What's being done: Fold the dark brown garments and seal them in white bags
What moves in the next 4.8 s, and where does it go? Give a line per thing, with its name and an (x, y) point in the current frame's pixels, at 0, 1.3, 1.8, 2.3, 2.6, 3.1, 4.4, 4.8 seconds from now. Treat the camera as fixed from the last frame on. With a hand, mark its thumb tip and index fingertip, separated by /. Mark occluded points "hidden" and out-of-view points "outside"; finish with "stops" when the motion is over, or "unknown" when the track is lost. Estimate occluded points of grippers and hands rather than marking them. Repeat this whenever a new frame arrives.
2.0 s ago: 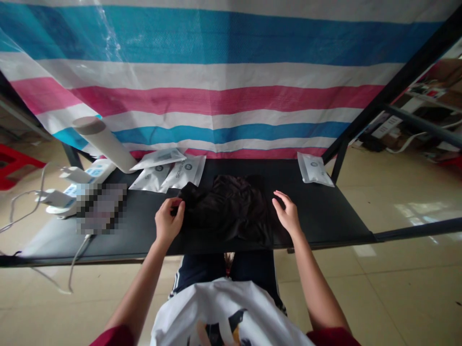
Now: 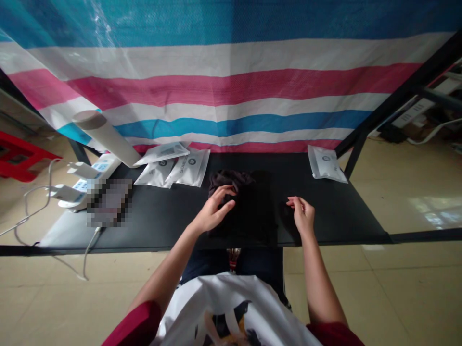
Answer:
dark brown garment: (240, 204) (240, 197) (239, 199) (239, 210) (237, 215) (237, 214) (241, 202) (238, 200)
white zip bag: hidden (230, 226) (230, 226) (230, 226) (230, 226) (232, 211) (227, 222) (227, 222)
left hand: (234, 201)/(236, 196) (217, 196)/(212, 190) (217, 197)/(217, 191) (213, 203)/(214, 202) (203, 217)/(204, 221) (218, 244)/(219, 241) (240, 206)/(234, 195) (234, 195)/(237, 198)
right hand: (295, 196)/(288, 199) (265, 197)/(266, 194) (262, 198)/(262, 189) (267, 213)/(265, 207) (273, 218)/(269, 223) (262, 203)/(259, 197) (251, 188)/(245, 180) (241, 225)/(234, 212)

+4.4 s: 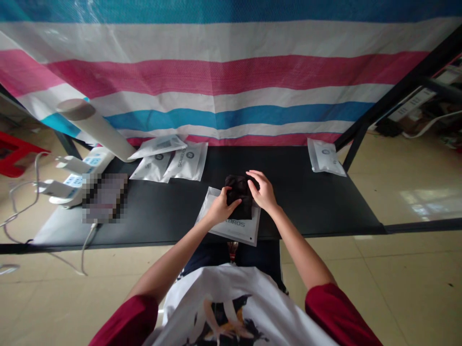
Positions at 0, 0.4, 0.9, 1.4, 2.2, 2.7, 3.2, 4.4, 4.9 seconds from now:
dark brown garment: (240, 196) (237, 194) (237, 191) (232, 182) (256, 198) (255, 221) (253, 227) (242, 211) hidden
white zip bag: (228, 218) (228, 218) (228, 218) (226, 214) (213, 213) (215, 210) (214, 210) (216, 213) (223, 212)
left hand: (240, 200)/(233, 190) (234, 189)/(236, 193) (237, 201)/(234, 191) (239, 229)/(236, 213) (230, 222)/(224, 219) (233, 224)/(228, 220) (228, 224)/(227, 224) (237, 218)/(237, 223) (242, 220)/(240, 221)
right hand: (250, 182)/(244, 174) (240, 219)/(233, 207) (239, 216)/(233, 207) (237, 176)/(235, 171) (259, 196)/(259, 193) (261, 223)/(260, 209) (257, 231)/(257, 224) (238, 199)/(235, 202) (234, 202)/(230, 205)

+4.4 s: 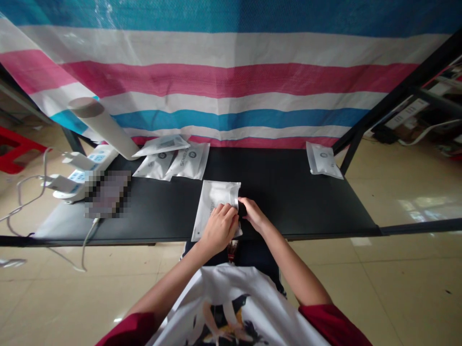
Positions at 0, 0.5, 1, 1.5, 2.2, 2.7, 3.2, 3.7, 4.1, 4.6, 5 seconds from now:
white zip bag: (218, 210) (224, 209) (226, 209) (234, 223) (183, 214) (167, 170) (165, 168) (163, 172) (160, 180) stops
white zip bag: (323, 161) (323, 161) (323, 161) (323, 161) (323, 161) (323, 161) (323, 161) (321, 158) (288, 166) (225, 211) (241, 185)
left hand: (238, 216)/(238, 220) (243, 217)/(241, 219) (245, 230)/(244, 231) (247, 255)/(251, 257) (180, 229)/(195, 205) (166, 182)/(174, 165) (168, 182)/(167, 159) (166, 189)/(166, 163) (182, 191)/(172, 162) (226, 181)/(224, 177) (215, 183)/(215, 171)
right hand: (239, 198)/(236, 201) (235, 201)/(230, 204) (246, 232)/(254, 229) (253, 201)/(264, 203) (215, 224)/(211, 217) (238, 212)/(232, 210) (274, 189)/(269, 186) (316, 166)/(331, 159) (289, 179)/(295, 167) (225, 232)/(229, 210) (265, 200)/(264, 189)

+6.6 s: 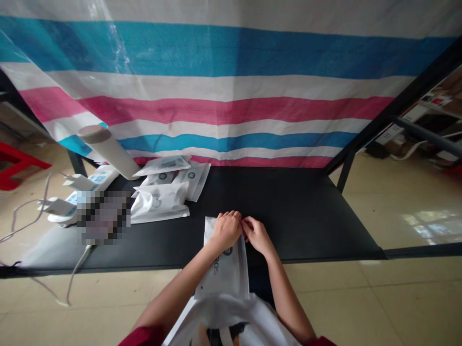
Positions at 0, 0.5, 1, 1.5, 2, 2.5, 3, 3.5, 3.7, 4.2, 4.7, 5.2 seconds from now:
white zip bag: (225, 258) (225, 270) (225, 274) (222, 237) (232, 219) (232, 228) (232, 231) (233, 236) (233, 236) (233, 236) hidden hidden
dark brown garment: hidden hidden hidden hidden hidden hidden (270, 222) (237, 224) (239, 223) (235, 213) (238, 225) (233, 216)
left hand: (239, 221)/(241, 222) (239, 223)/(242, 223) (239, 223)/(240, 225) (234, 199)/(236, 202) (236, 215)/(233, 196) (234, 226)/(231, 206) (242, 229)/(240, 211) (217, 231)/(213, 209) (210, 229)/(215, 219) (213, 217)/(215, 214) (236, 235)/(233, 221) (215, 220)/(210, 209)
right hand: (240, 221)/(239, 227) (242, 223)/(239, 227) (242, 224)/(239, 229) (240, 243)/(240, 253) (253, 228)/(247, 222) (238, 229)/(240, 227) (267, 224)/(268, 220) (265, 215)/(263, 229) (271, 213)/(260, 221) (262, 216)/(263, 217) (256, 218)/(256, 214) (252, 221)/(258, 205)

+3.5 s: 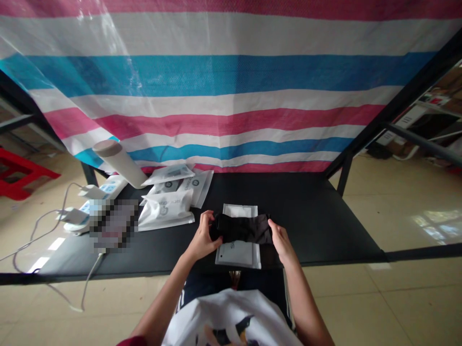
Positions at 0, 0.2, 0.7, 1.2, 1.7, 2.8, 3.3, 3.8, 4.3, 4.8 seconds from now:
dark brown garment: (241, 229) (243, 228) (239, 218) (242, 230) (237, 221) stops
left hand: (222, 236)/(217, 215) (215, 234)/(220, 225) (218, 223)/(220, 220) (240, 239)/(238, 226) (220, 226)/(215, 215) unknown
right hand: (268, 220)/(266, 233) (274, 218)/(263, 225) (265, 221)/(266, 221) (259, 223)/(259, 219) (255, 226)/(260, 210) (284, 217)/(282, 216) (282, 219)/(280, 217) stops

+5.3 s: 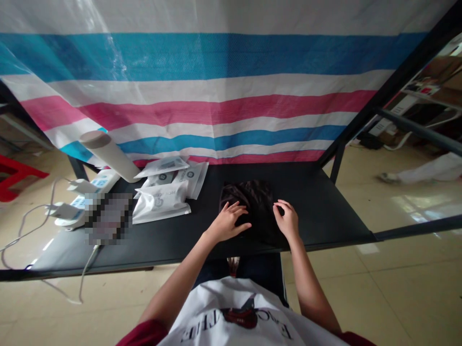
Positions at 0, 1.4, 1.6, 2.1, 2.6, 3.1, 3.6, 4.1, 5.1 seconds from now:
white zip bag: hidden (246, 231) (246, 231) (246, 231) (243, 224) (245, 222) (244, 221) (240, 221) (238, 218)
dark brown garment: (249, 211) (243, 203) (243, 203) (244, 213) (241, 217) (243, 218) (243, 219) (239, 220) (234, 203)
left hand: (251, 224)/(250, 214) (217, 202)/(213, 199) (221, 206)/(218, 202) (211, 215)/(218, 215) (208, 234)/(219, 233) (235, 253)/(240, 245) (239, 258)/(241, 250) (238, 254)/(242, 242) (236, 208)/(232, 196)
right hand: (276, 206)/(274, 204) (267, 201)/(272, 195) (265, 205)/(269, 193) (269, 207)/(270, 211) (264, 200)/(256, 202) (247, 187)/(244, 177) (253, 196)/(251, 195) (241, 193)/(239, 188) (242, 224)/(234, 214)

